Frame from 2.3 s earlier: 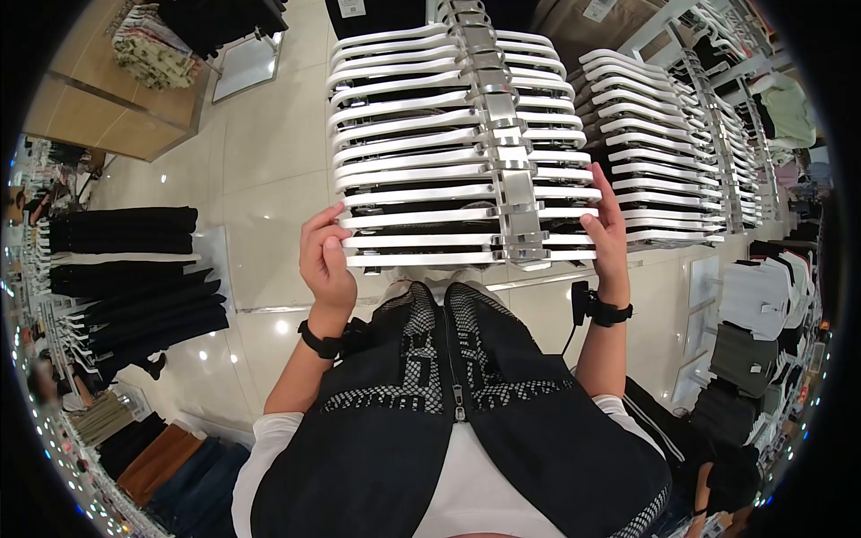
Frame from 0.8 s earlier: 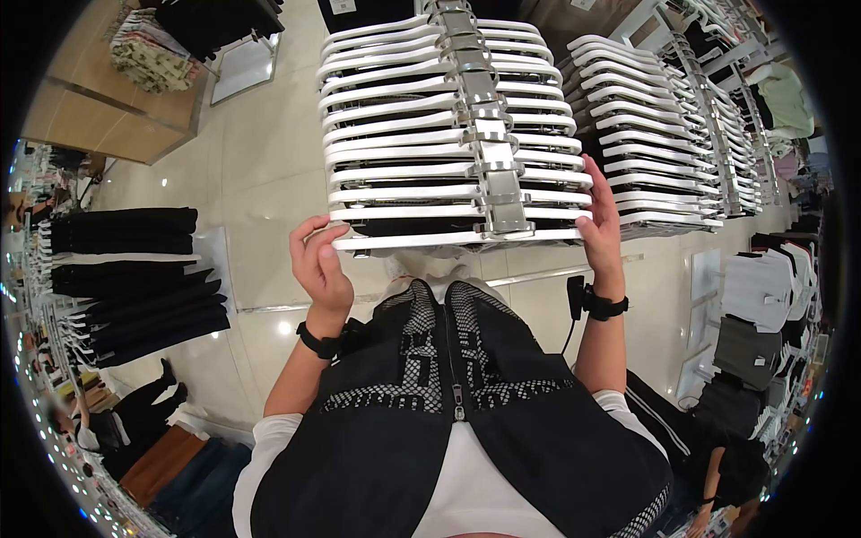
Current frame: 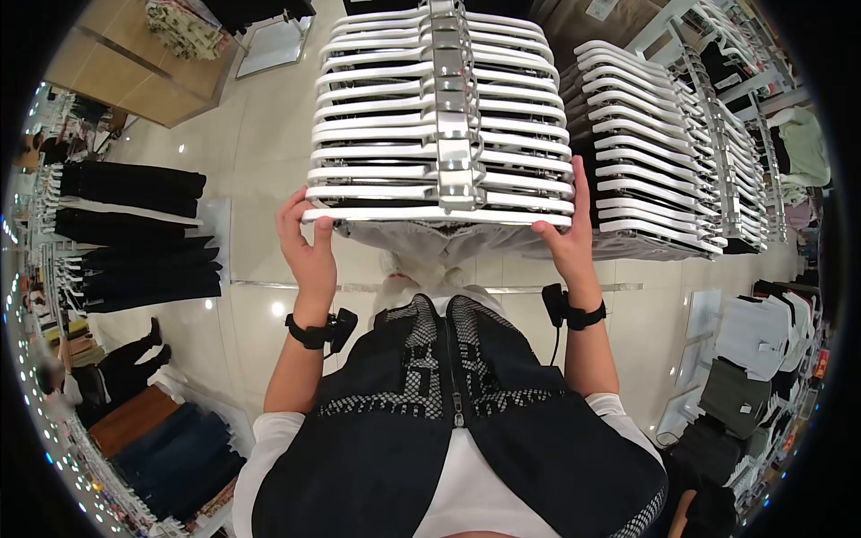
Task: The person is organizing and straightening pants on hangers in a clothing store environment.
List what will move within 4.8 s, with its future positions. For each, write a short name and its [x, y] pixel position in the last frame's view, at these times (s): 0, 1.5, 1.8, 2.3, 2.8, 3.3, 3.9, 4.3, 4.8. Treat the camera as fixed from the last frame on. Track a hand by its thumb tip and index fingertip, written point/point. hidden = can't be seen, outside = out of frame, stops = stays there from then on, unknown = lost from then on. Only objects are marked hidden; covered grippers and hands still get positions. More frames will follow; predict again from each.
left hand: [329, 216]/[317, 204] [302, 134]/[302, 95] [304, 125]/[317, 94] [310, 119]/[314, 83] [287, 131]/[290, 93] [298, 158]/[313, 121] [303, 175]/[309, 141] [307, 186]/[303, 152] [316, 188]/[308, 155]
right hand: [528, 223]/[577, 159] [600, 194]/[587, 175] [603, 198]/[592, 183] [592, 196]/[582, 182] [594, 195]/[582, 179] [590, 170]/[575, 142] [582, 164]/[568, 134] [580, 166]/[572, 136] [580, 167]/[566, 142]

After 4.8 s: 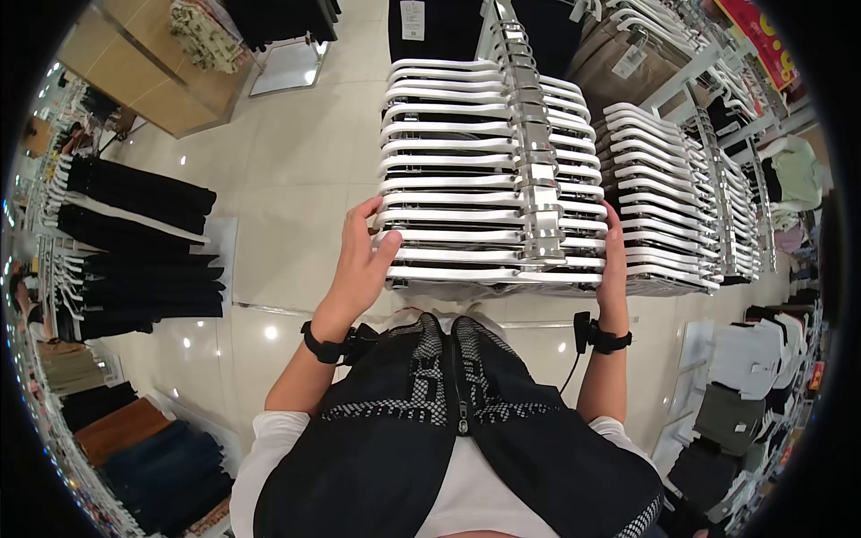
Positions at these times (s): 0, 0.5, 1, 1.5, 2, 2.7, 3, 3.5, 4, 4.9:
left hand: [393, 232]/[376, 195] [403, 229]/[381, 187] [405, 236]/[382, 192] [404, 253]/[383, 215] [397, 263]/[374, 218] [374, 258]/[378, 241] [376, 252]/[378, 239] [357, 240]/[375, 230] [388, 274]/[376, 239] [377, 280]/[383, 273]
right hand: [616, 226]/[602, 202] [614, 227]/[600, 204] [614, 235]/[607, 201] [604, 240]/[610, 204] [602, 239]/[607, 209] [592, 266]/[611, 249] [593, 270]/[610, 251] [611, 260]/[610, 239] [607, 258]/[597, 232] [633, 298]/[605, 285]

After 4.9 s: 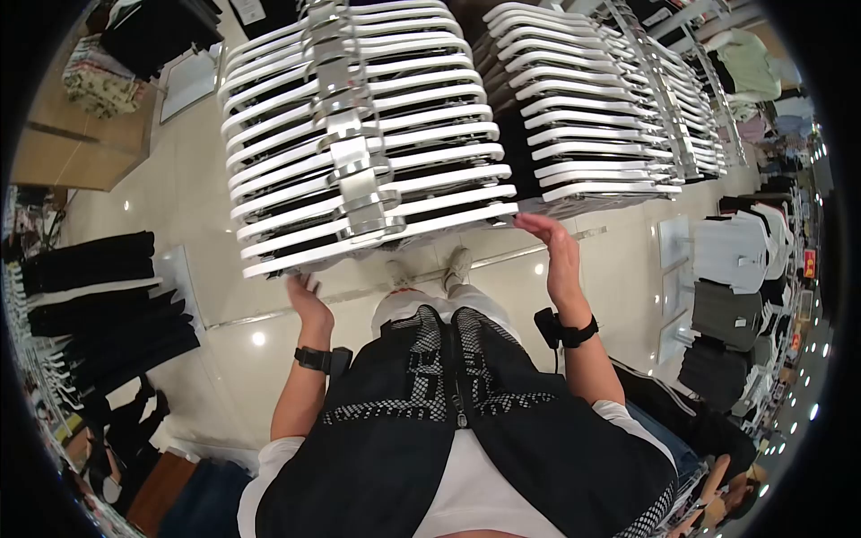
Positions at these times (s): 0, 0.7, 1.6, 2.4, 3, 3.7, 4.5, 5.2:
left hand: [292, 274]/[299, 263] [563, 248]/[566, 243] [585, 169]/[545, 125] [593, 143]/[556, 111] [601, 137]/[559, 109] [593, 135]/[550, 108] [593, 132]/[553, 106] [588, 133]/[545, 108]
right hand: [561, 228]/[525, 218] [691, 207]/[690, 191] [686, 158]/[672, 138] [680, 147]/[663, 127] [669, 142]/[658, 119] [669, 138]/[657, 116] stops

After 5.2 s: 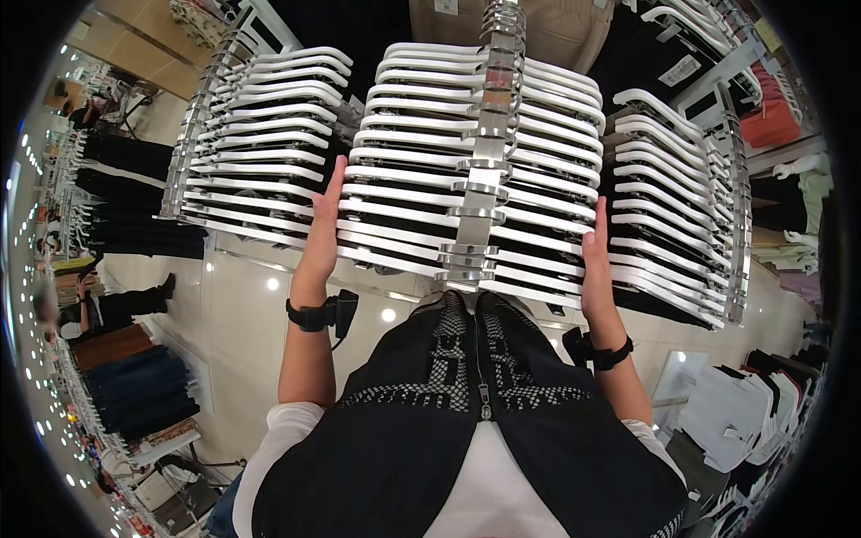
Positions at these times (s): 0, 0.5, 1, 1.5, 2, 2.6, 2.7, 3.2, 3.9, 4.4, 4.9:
left hand: [312, 191]/[344, 159] [337, 189]/[344, 159] [348, 195]/[340, 157] [371, 229]/[364, 180] [359, 225]/[362, 177] [381, 257]/[364, 221] [401, 271]/[377, 236] [510, 355]/[517, 339] [657, 308]/[666, 266] [651, 275]/[638, 244] [640, 317]/[627, 292]
right hand: [588, 232]/[600, 198] [585, 232]/[600, 199] [579, 237]/[600, 202] [533, 247]/[553, 196] [537, 249]/[553, 196] [616, 290]/[619, 256] [628, 292]/[638, 255] [629, 291]/[643, 257] [708, 351]/[708, 341] [733, 280]/[733, 254] [731, 274]/[733, 244]

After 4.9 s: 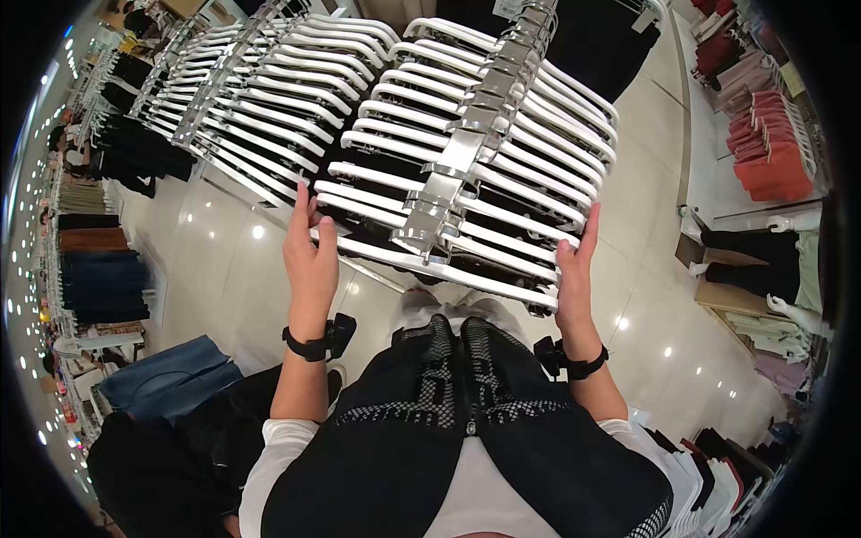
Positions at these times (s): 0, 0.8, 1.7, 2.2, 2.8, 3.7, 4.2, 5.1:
left hand: [324, 220]/[305, 184] [316, 219]/[314, 187] [339, 184]/[334, 154] [361, 214]/[350, 179] [311, 123]/[319, 110] [395, 68]/[414, 51] [383, 92]/[399, 69] [432, 264]/[415, 247]
right hand: [564, 240]/[591, 205] [538, 285]/[585, 252] [570, 287]/[597, 248] [616, 197]/[627, 164] [601, 168]/[599, 156] [634, 156]/[640, 140] [629, 162]/[624, 144] [648, 200]/[640, 187]

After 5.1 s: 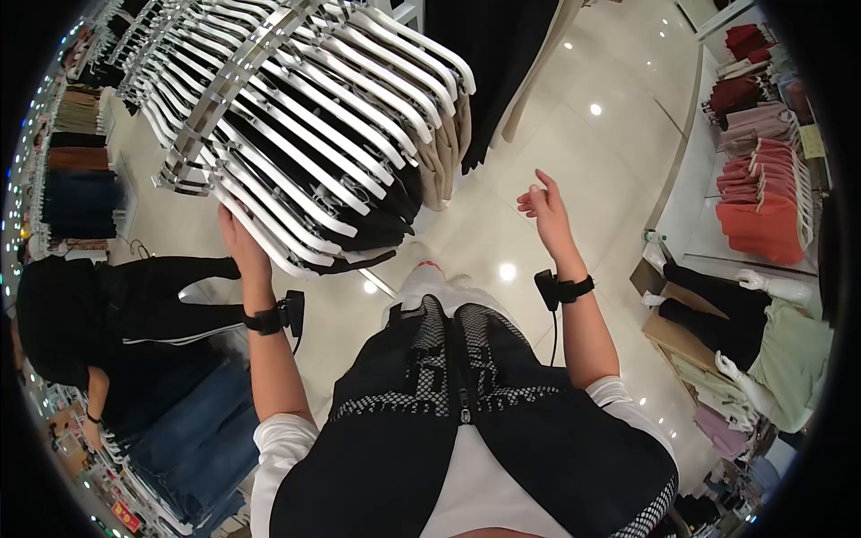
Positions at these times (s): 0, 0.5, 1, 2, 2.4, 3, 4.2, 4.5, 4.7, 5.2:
left hand: [237, 206]/[237, 191] [270, 231]/[274, 218] [277, 279]/[279, 280] [589, 5]/outside [552, 14]/[545, 10] [548, 42]/[521, 36] outside outside outside outside
right hand: [532, 187]/[535, 173] [549, 133]/[550, 123] [539, 69]/[534, 61] [619, 40]/[607, 34] outside outside outside outside outside outside

